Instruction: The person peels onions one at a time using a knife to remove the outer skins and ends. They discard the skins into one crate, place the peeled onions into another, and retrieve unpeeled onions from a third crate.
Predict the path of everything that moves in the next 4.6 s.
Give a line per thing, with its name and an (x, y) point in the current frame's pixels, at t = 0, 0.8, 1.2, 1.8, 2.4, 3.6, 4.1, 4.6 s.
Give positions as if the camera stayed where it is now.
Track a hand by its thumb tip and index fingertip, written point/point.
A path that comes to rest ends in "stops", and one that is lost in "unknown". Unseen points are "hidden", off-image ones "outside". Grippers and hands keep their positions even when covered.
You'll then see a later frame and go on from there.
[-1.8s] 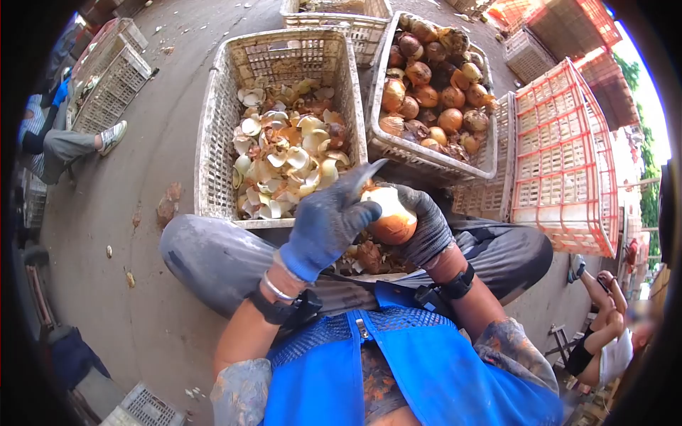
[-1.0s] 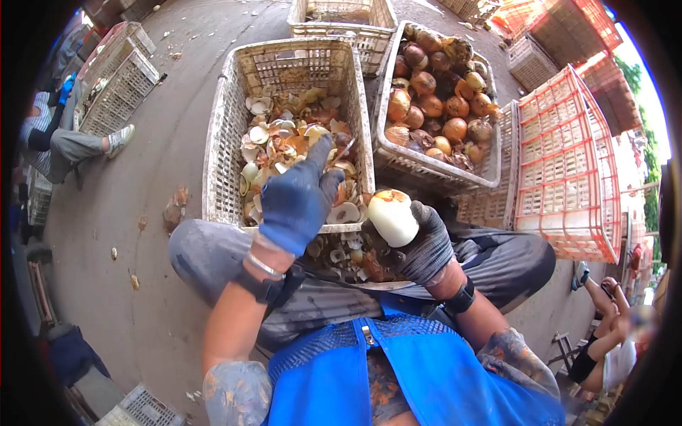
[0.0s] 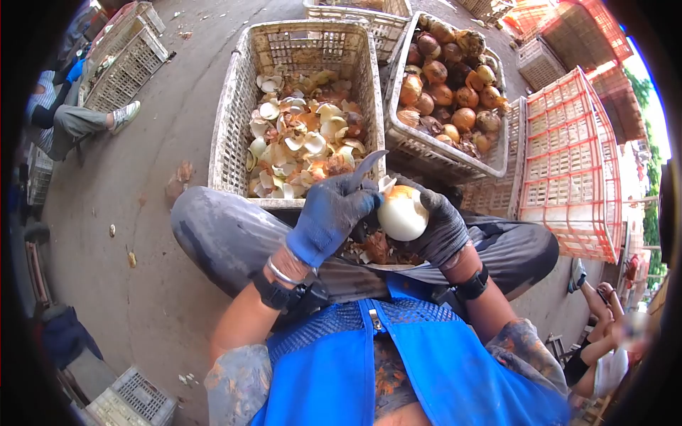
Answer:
curved-blade knife: (362, 168) (377, 203) (370, 182) (369, 173) (344, 136) (320, 164) (322, 133) (350, 111)
partly peeled white onion: (403, 213) (404, 198) (405, 208) (400, 212) (420, 194) (638, 173) hidden hidden
large brown onion: (410, 91) (410, 91) (410, 91) (410, 91) (410, 91) (410, 91) (419, 92) (431, 95)
left hand: (378, 201)/(379, 190) (360, 206)/(369, 176) (371, 208)/(380, 179) (375, 204)/(374, 203) (353, 152)/(345, 140) (304, 191)/(305, 169) (323, 154)/(320, 131) (340, 152)/(339, 118)
right hand: (425, 192)/(392, 185) (412, 191)/(408, 174) (419, 199)/(393, 184) (416, 205)/(384, 187) (452, 193)/(410, 164) (551, 135)/(531, 126) (401, 91)/(407, 78) (436, 98)/(427, 74)

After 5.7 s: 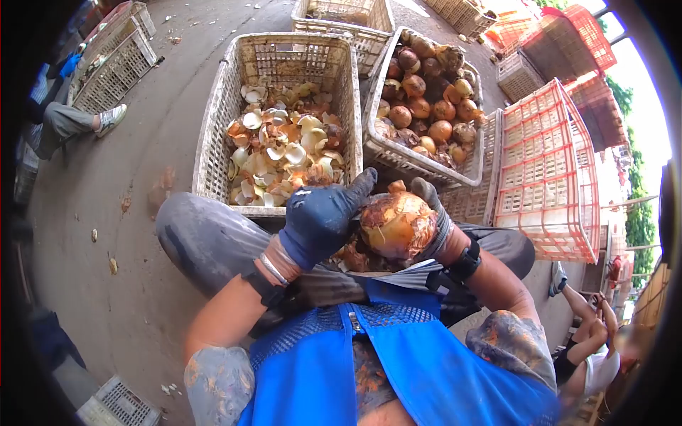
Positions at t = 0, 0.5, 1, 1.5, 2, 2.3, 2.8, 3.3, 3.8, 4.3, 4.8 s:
curved-blade knife: (362, 204) (354, 204) (347, 204) (342, 194) (332, 201) (326, 205) (338, 209) (352, 216) (345, 194) (319, 169) (352, 185)
large brown onion: (396, 225) (377, 207) (369, 195) (379, 199) (360, 192) (372, 186) (365, 194) (375, 196) (379, 191) (368, 183) (396, 171)
left hand: (357, 207)/(373, 172) (343, 199)/(354, 164) (322, 218)/(331, 181) (325, 184)/(349, 157) (309, 195)/(303, 184) (309, 212)/(318, 189) (328, 199)/(353, 172) (317, 226)/(335, 190) (339, 186)/(349, 153) (342, 207)/(343, 181) (339, 200)/(347, 181)
right hand: (418, 180)/(373, 189) (384, 213)/(380, 165) (390, 178)/(364, 160) (402, 181)/(366, 174) (389, 188)/(364, 140) (391, 202)/(384, 125) (391, 191)/(360, 152) (405, 175)/(377, 174) (408, 171)/(369, 163) (382, 178)/(365, 148) (422, 163)/(396, 150)

